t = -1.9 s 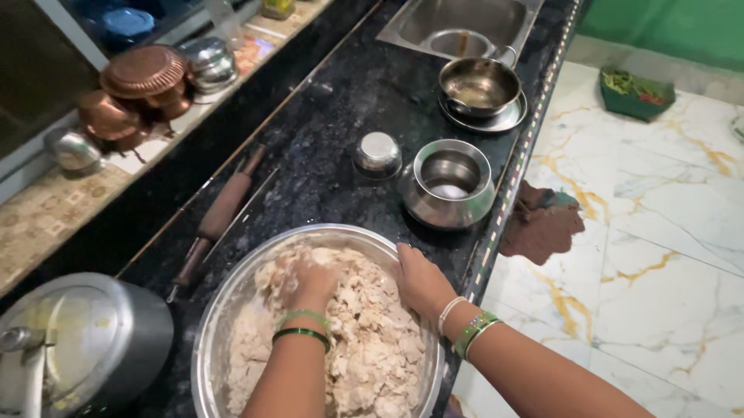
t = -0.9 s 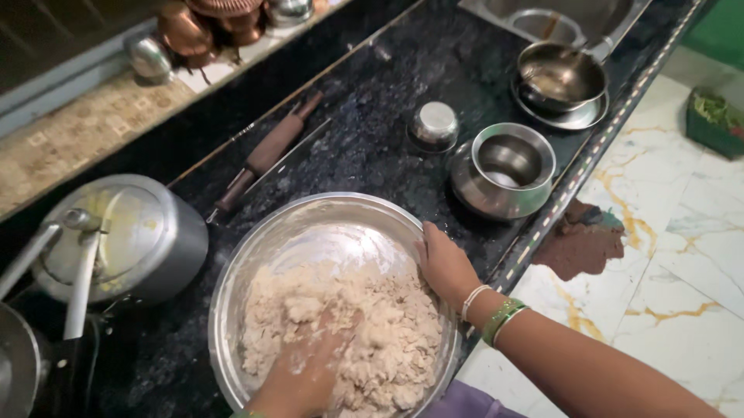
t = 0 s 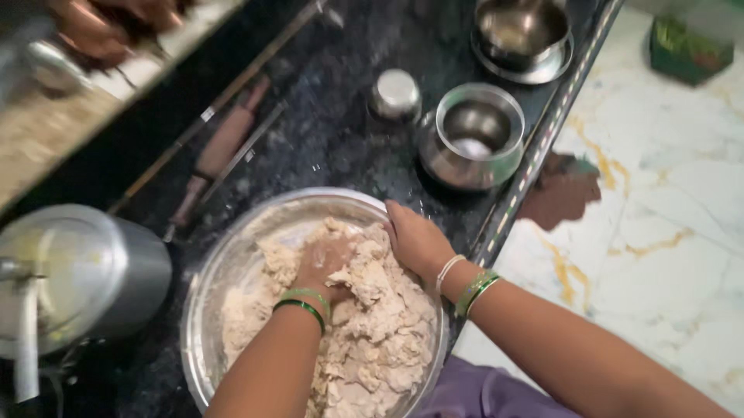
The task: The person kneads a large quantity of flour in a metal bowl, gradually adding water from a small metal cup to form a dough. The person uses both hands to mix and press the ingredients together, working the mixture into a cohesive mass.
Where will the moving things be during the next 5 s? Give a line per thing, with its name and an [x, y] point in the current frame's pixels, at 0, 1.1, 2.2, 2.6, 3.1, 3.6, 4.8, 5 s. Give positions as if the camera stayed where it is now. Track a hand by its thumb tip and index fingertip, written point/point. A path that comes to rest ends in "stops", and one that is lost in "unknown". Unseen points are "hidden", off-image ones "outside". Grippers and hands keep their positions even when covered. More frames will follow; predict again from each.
wheat dough: [343, 319] [351, 324] [307, 310] [322, 297] [321, 284] [310, 303] [317, 287] [321, 280]
large steel mixing bowl: [316, 316] [319, 307] [320, 294] [322, 294] [319, 290] [316, 294] [306, 266] [310, 268]
left hand: [357, 287]/[359, 245] [350, 333]/[351, 308] [296, 315]/[315, 277] [304, 240]/[283, 225] [360, 237]/[351, 218] [345, 302]/[340, 277] [350, 252]/[355, 233] [350, 235]/[353, 222]
right hand: [383, 220]/[386, 201] [383, 210]/[388, 190] [423, 235]/[442, 204] [402, 224]/[414, 197] [401, 221]/[413, 198] [398, 221]/[410, 198] [398, 204]/[406, 180] [397, 203]/[404, 179]

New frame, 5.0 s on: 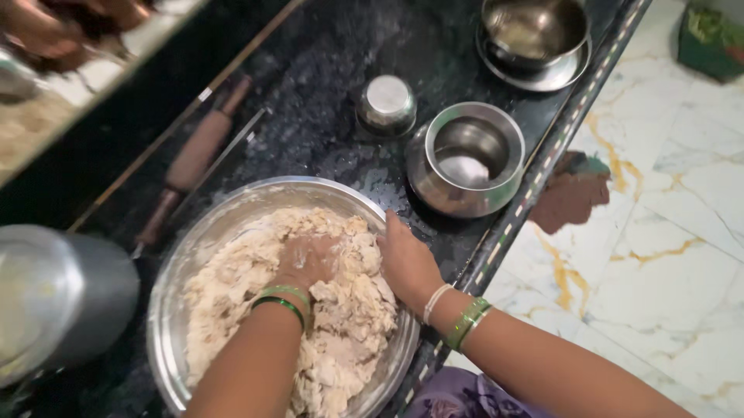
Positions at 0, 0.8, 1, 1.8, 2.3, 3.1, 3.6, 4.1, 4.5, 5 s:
wheat dough: [302, 308] [303, 331] [305, 313] [311, 324] [298, 332] [304, 314] [311, 341] [315, 335] [316, 323] [318, 325]
large steel mixing bowl: [285, 308] [301, 320] [305, 323] [308, 310] [304, 320] [295, 318] [306, 328] stops
left hand: [335, 261]/[340, 246] [296, 394]/[300, 373] [305, 356]/[311, 341] [309, 330]/[305, 318] [253, 331]/[238, 316] [345, 245]/[327, 235] [298, 373]/[284, 334] [320, 392]/[319, 347] [346, 324]/[342, 289] [340, 300]/[340, 263]
right hand: [381, 241]/[391, 214] [375, 247]/[384, 220] [379, 253]/[387, 228] [405, 277]/[416, 263] [383, 262]/[394, 227] [385, 251]/[386, 213] [384, 262]/[387, 221] [382, 256]/[386, 216] [385, 254]/[388, 216] [383, 260]/[385, 223]

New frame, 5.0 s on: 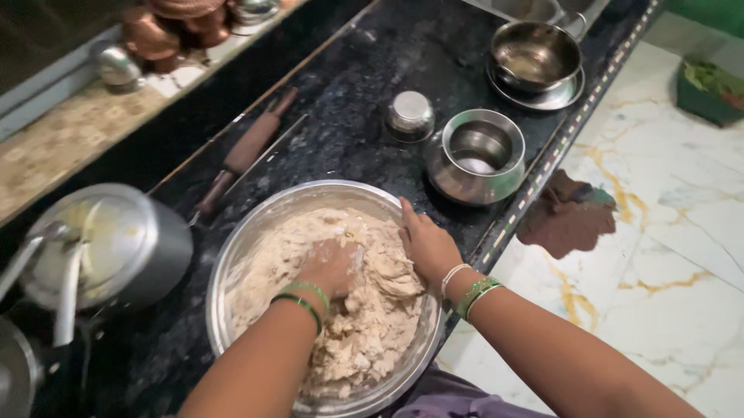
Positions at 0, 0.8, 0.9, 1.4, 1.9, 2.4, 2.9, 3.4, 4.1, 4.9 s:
wheat dough: [337, 296] [338, 307] [339, 303] [341, 294] [339, 295] [336, 303] [341, 285] [336, 305] [326, 295] [352, 282]
large steel mixing bowl: [328, 298] [336, 301] [334, 296] [324, 295] [338, 292] [340, 286] stops
left hand: [358, 274]/[359, 242] [337, 340]/[346, 307] [343, 319]/[356, 290] [365, 269]/[364, 256] [346, 291]/[349, 274] [309, 310]/[307, 289] [324, 253]/[308, 231] [286, 253]/[311, 262] [369, 356]/[356, 319] [347, 279]/[321, 253]
right hand: [401, 232]/[404, 199] [403, 231]/[405, 196] [402, 227]/[406, 193] [411, 221]/[409, 185] [404, 224]/[405, 190] [364, 242]/[359, 217] [351, 237]/[348, 214] [352, 243]/[354, 231] [380, 331]/[334, 253] [340, 243]/[343, 223]

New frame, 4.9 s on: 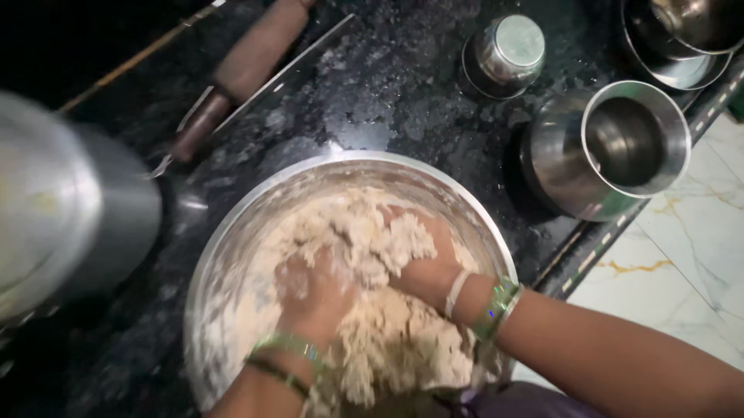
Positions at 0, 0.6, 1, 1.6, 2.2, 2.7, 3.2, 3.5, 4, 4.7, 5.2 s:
wheat dough: [366, 296] [358, 388] [338, 318] [354, 301] [351, 335] [343, 297] [353, 288] [353, 287] [338, 324] [338, 250] [344, 259]
left hand: [354, 280]/[324, 240] outside/[339, 288] [383, 410]/[362, 331] [359, 255]/[339, 221] [373, 376]/[359, 328] [373, 345]/[358, 307] [354, 256]/[335, 218] [350, 244]/[335, 213] [374, 376]/[359, 305] [346, 252]/[333, 213] [329, 209]/[324, 191]
right hand: [365, 255]/[370, 223] [446, 413]/[392, 320] [402, 398]/[372, 294] [388, 240]/[383, 232] [447, 401]/[389, 302] [408, 334]/[371, 260] [369, 252]/[368, 226] [375, 244]/[375, 227] [397, 375]/[369, 279] [357, 238]/[352, 210] [360, 222]/[345, 184]

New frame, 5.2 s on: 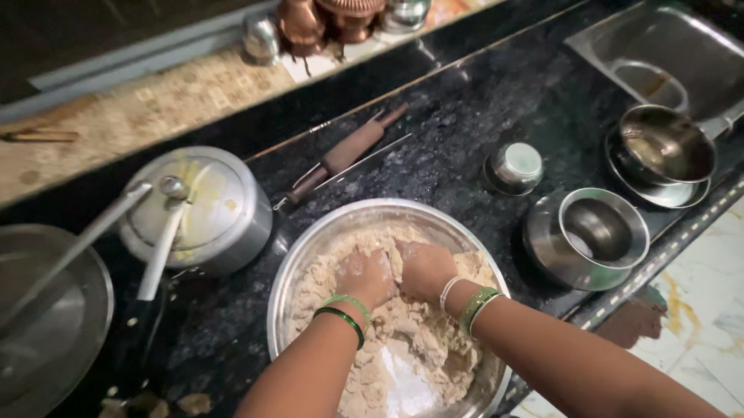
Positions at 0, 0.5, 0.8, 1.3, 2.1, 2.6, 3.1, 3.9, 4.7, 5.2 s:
wheat dough: [389, 313] [391, 342] [401, 345] [394, 334] [383, 365] [401, 364] [387, 345] [371, 368] [382, 373] [367, 370]
left hand: [384, 270]/[381, 257] [389, 398]/[382, 375] [394, 323]/[388, 312] [404, 307]/[405, 297] [340, 359]/[335, 332] [393, 346]/[382, 321] [384, 313]/[397, 276] [370, 298]/[372, 280] [413, 312]/[402, 299] outside/[374, 385]
right hand: [408, 283]/[400, 252] [430, 414]/[410, 340] [412, 318]/[399, 304] [436, 379]/[397, 310] [425, 346]/[438, 342] [426, 330]/[413, 348] [396, 341]/[372, 371] [407, 412]/[376, 338] [406, 400]/[421, 292] outside/[395, 323]

